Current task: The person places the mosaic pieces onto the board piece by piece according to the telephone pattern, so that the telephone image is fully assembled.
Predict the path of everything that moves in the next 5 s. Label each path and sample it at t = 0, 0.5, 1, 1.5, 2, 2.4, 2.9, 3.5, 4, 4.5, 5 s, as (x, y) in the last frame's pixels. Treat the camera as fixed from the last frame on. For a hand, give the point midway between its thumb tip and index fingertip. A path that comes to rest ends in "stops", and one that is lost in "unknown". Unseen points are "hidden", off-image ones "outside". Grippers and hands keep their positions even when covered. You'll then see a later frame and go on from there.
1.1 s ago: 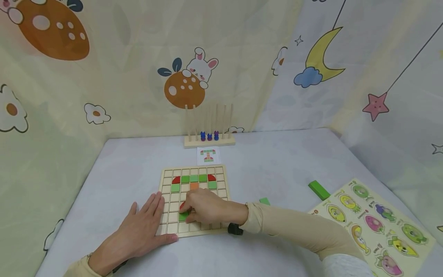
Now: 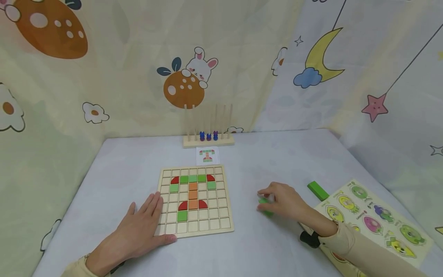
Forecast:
light green square tile: (263, 202) (262, 203) (259, 204) (250, 204) (232, 202) (199, 211) (194, 215) stops
right hand: (259, 202) (261, 205) (261, 206) (252, 207) (232, 205) (198, 214) (193, 218) (191, 219) (192, 219) (222, 206) (260, 207)

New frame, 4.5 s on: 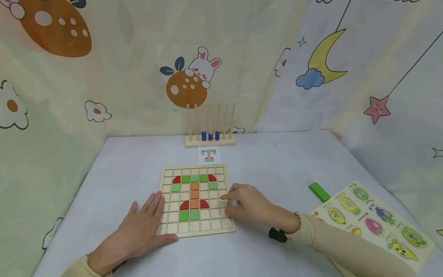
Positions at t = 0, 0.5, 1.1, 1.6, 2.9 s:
green square tile: hidden hidden (267, 209) (258, 209) (206, 211)
right hand: (224, 206) (262, 208) (266, 210) (259, 210) (206, 214)

